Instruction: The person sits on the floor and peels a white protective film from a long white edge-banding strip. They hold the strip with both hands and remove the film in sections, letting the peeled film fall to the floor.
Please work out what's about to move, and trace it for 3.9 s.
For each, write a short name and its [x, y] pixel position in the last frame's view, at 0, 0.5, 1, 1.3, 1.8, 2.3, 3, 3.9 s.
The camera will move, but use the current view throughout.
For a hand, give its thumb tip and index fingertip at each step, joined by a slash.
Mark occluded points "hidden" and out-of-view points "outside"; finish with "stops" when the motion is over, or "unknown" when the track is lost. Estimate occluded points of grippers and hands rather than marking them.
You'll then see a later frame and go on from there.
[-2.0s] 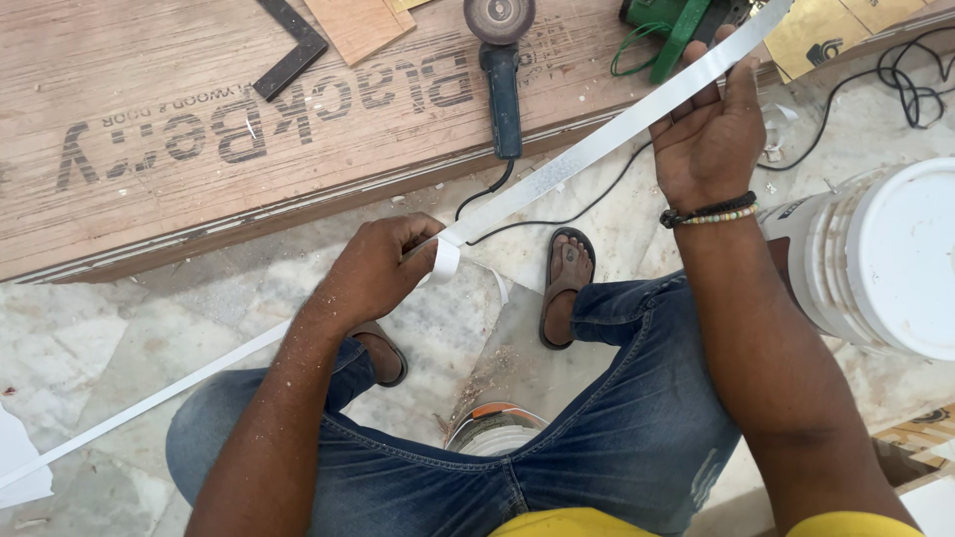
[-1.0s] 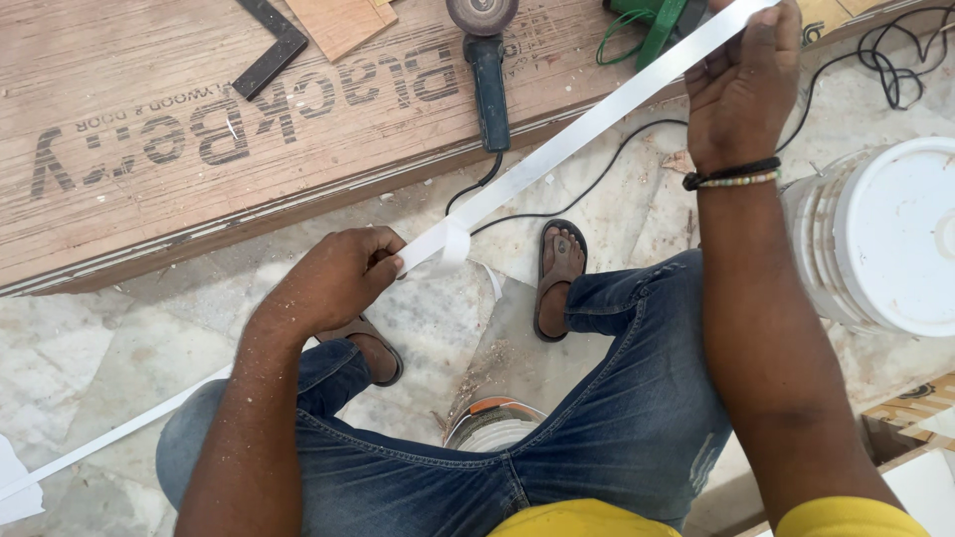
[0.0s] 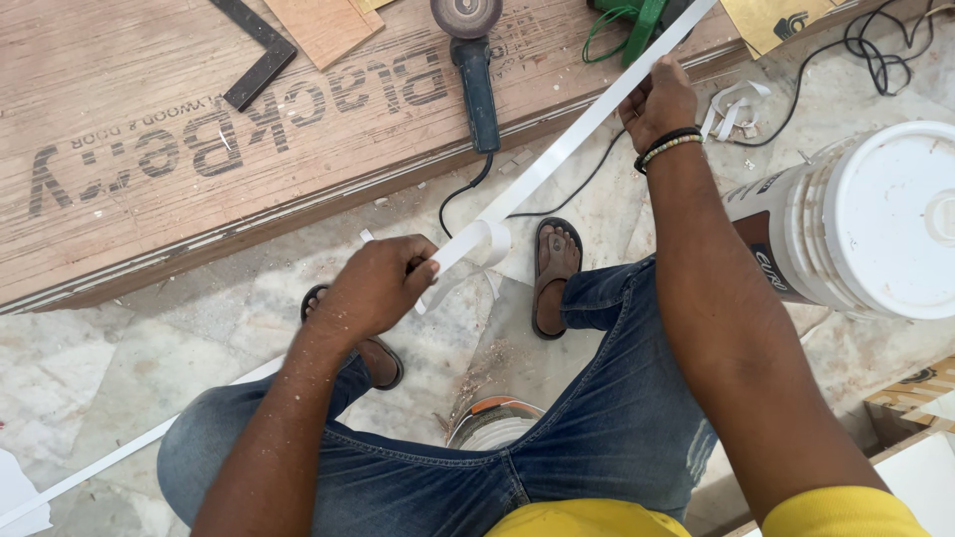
long white edge-banding strip: [530, 179] [532, 174] [536, 161] [537, 159] [548, 158] [514, 148] [481, 151] [485, 169]
white protective film: [491, 243] [516, 229] [531, 201] [528, 201] [550, 189] [521, 188] [493, 221] [442, 301]
left hand: [437, 266]/[434, 267] [454, 252]/[449, 257] [474, 224]/[469, 232] [473, 223]/[468, 234] [460, 245]/[448, 257] [432, 249]/[421, 264] [416, 228]/[409, 242] [412, 248]/[427, 233]
right hand: [666, 60]/[648, 58] [668, 57]/[651, 52] [651, 57]/[626, 66] [644, 59]/[634, 63] [679, 43]/[664, 46] [621, 52]/[596, 62] [466, 177]/[469, 221] [443, 360]/[435, 368]

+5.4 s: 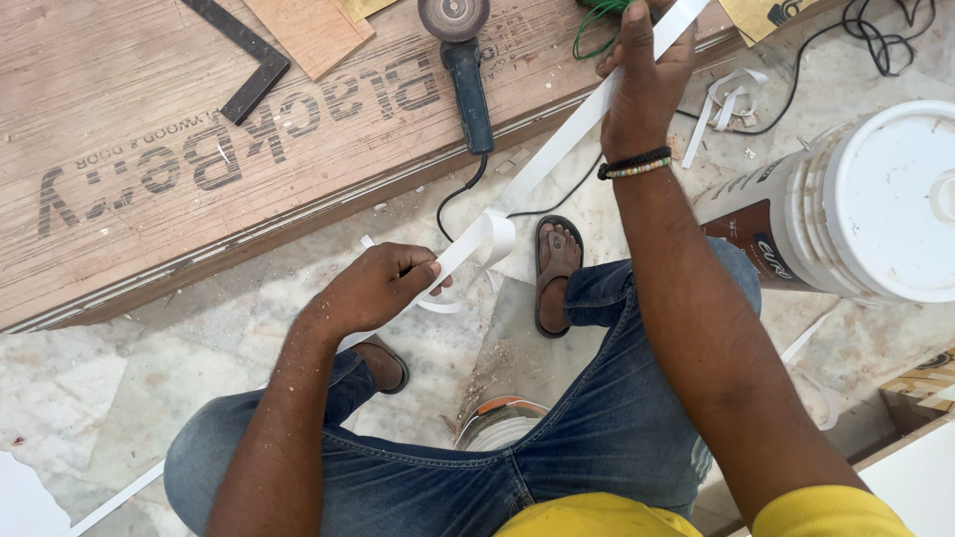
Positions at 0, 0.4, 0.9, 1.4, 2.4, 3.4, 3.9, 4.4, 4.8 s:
long white edge-banding strip: [519, 189] [508, 179] [504, 174] [486, 162] [471, 148] [480, 161] [476, 158] [501, 166] [506, 161]
white protective film: [497, 242] [483, 246] [482, 245] [492, 204] [488, 234] [426, 289] [444, 295] [469, 254] [497, 239]
left hand: [437, 267]/[441, 285] [418, 269]/[417, 285] [414, 261]/[409, 285] [420, 234]/[419, 253] [411, 234]/[404, 249] [417, 242]/[417, 251] [419, 240]/[412, 256] [426, 252]/[422, 264] [427, 250]/[421, 264]
right hand: [636, 16]/[642, 4] [603, 35]/[603, 27] [620, 30]/[614, 36] [518, 100]/[497, 111] [500, 100]/[486, 159] [450, 401]/[460, 355] [507, 101]/[474, 117] [572, 53]/[568, 59] [587, 41]/[575, 51]

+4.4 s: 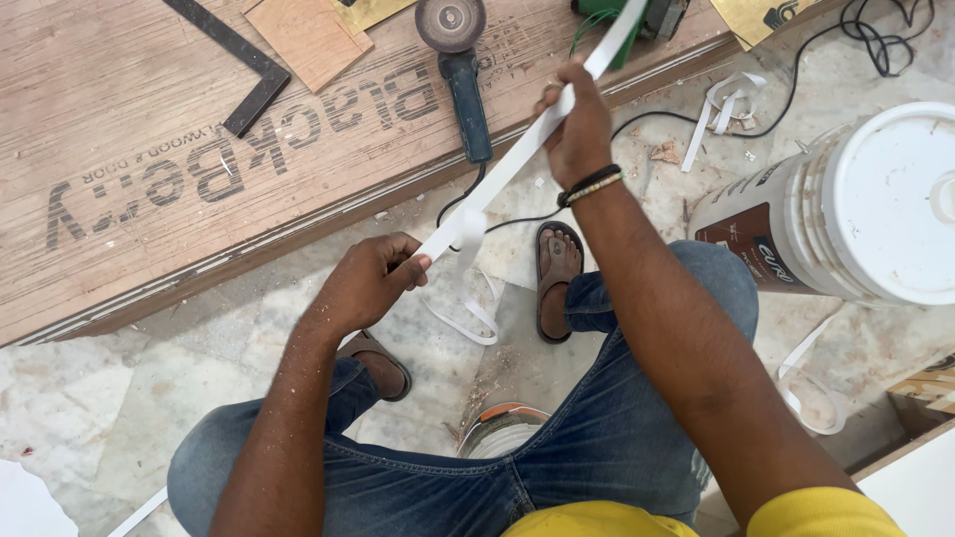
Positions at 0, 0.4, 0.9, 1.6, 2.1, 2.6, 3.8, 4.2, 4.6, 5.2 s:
long white edge-banding strip: [500, 175] [505, 170] [479, 155] [481, 157] [490, 174] [497, 167] [476, 137] [472, 143] [470, 133] [478, 137]
white protective film: [470, 261] [497, 246] [463, 261] [450, 292] [461, 274] [494, 257] [436, 268] [455, 275] stops
left hand: [428, 260]/[424, 272] [428, 258]/[423, 272] [415, 245]/[410, 263] [410, 246]/[417, 251] [426, 253]/[428, 262] [426, 258]/[422, 271] [397, 246]/[408, 226] [404, 247]/[412, 229] [397, 238]/[405, 224] [410, 245]/[410, 229]
right hand: [567, 63]/[564, 70] [582, 52]/[571, 61] [437, 213]/[477, 256] [449, 252]/[454, 209] [528, 90]/[523, 96] [552, 71]/[544, 74] [478, 324]/[454, 269] [500, 107]/[475, 119] [490, 122]/[479, 84] [509, 103]/[502, 61]

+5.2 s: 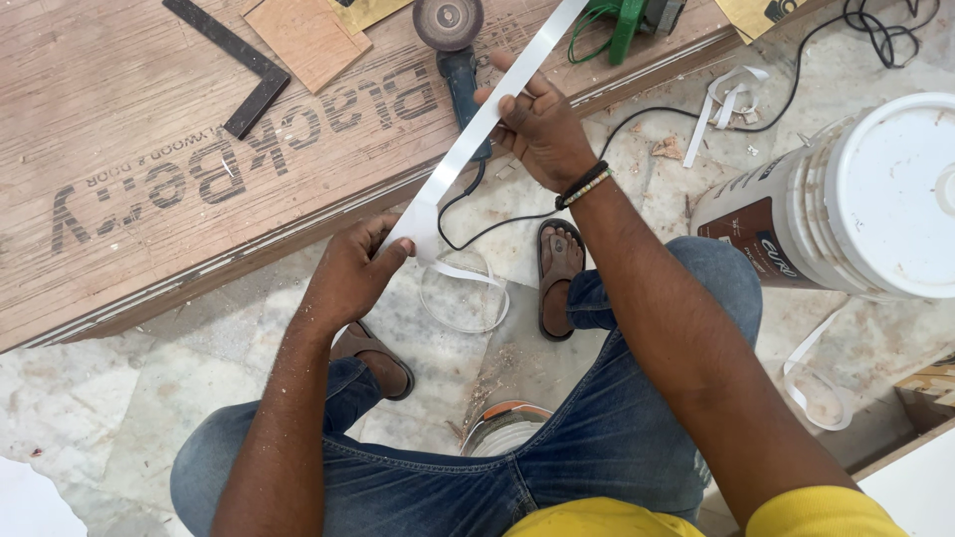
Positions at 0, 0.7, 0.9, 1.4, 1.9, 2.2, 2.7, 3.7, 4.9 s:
long white edge-banding strip: [475, 134] [470, 125] [471, 125] [489, 121] [502, 100] [507, 117] [477, 97] [478, 97] [471, 101]
white protective film: [451, 270] [448, 232] [461, 217] [442, 281] [433, 302] [434, 293] [483, 199] [422, 258] [453, 206]
left hand: [409, 243]/[409, 228] [397, 233]/[402, 225] [395, 233]/[400, 227] [408, 233]/[415, 222] [416, 218]/[415, 186] [425, 224]/[425, 219] [405, 206]/[405, 201] [404, 211]/[403, 183] [396, 217]/[398, 215]
right hand: [505, 99]/[497, 58] [455, 139]/[466, 174] [442, 173]/[461, 202] [457, 321]/[490, 316] [461, 133]/[470, 151] [534, 54]/[529, 72] [455, 156]/[462, 196] [464, 130]/[440, 115] [448, 180]/[463, 203]

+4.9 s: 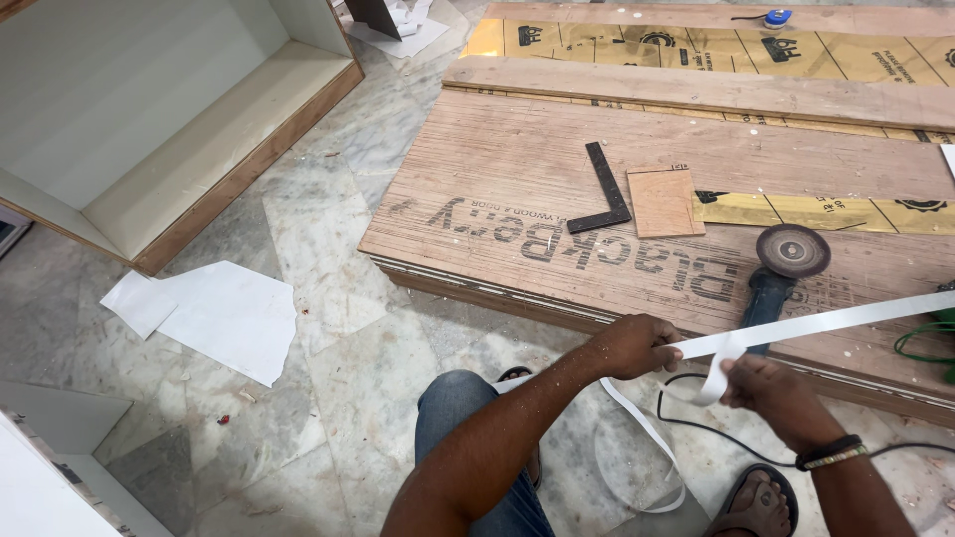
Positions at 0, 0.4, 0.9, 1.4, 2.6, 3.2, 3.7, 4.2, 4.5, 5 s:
long white edge-banding strip: [813, 324] [813, 331] [818, 322] [819, 329] [818, 323] [895, 310] [925, 298] [934, 292] [909, 299] [900, 290]
white protective film: [713, 385] [677, 416] [664, 394] [661, 433] [658, 411] [737, 376] [677, 417] [651, 394] [678, 393] [683, 416]
left hand: [679, 357]/[675, 356] [677, 359]/[678, 359] [687, 363]/[688, 341] [687, 365]/[678, 355] [682, 368]/[687, 342] [681, 361]/[673, 352] [661, 348]/[672, 337] [665, 351]/[682, 328] [677, 356]/[689, 321] [673, 399]/[673, 395]
right hand: [727, 363]/[723, 389] [674, 436]/[690, 451] [774, 341]/[762, 322] [821, 330]/[802, 338] [757, 342]/[732, 326] [744, 376]/[746, 364] [675, 420]/[672, 432] [724, 360]/[724, 321] [738, 347]/[734, 325] [772, 337]/[765, 316]

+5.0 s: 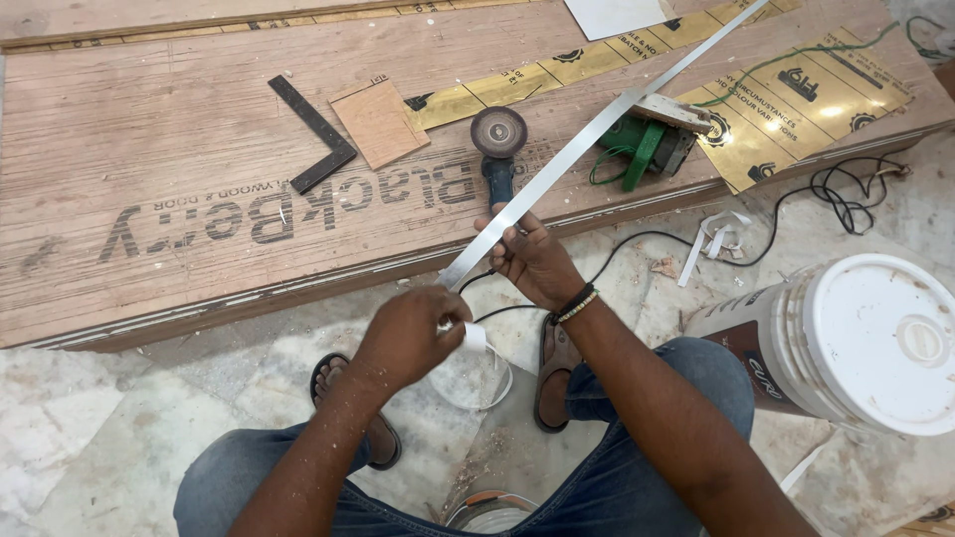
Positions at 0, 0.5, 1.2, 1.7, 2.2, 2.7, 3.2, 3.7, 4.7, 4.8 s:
long white edge-banding strip: [575, 149] [569, 149] [569, 135] [562, 160] [563, 171] [554, 183] [561, 171] [566, 164] [606, 174] [597, 189]
white protective film: [475, 340] [466, 362] [449, 303] [463, 293] [472, 299] [453, 308] [446, 307] [449, 308] [425, 315] [413, 301]
left hand: [459, 330]/[459, 326] [469, 337]/[451, 342] [423, 260]/[423, 258] [416, 250]/[424, 266] [417, 256]/[419, 276] [454, 303]/[439, 264] [442, 316]/[412, 297] [454, 321]/[428, 328] [399, 352]/[382, 347] [379, 339]/[360, 324]
right hand: [510, 228]/[498, 209] [517, 218]/[511, 198] [520, 209]/[510, 196] [525, 220]/[513, 198] [533, 216]/[522, 200] [541, 211]/[532, 188] [539, 208]/[531, 182] [537, 208]/[527, 185] [659, 150]/[640, 123] [681, 146]/[661, 122]

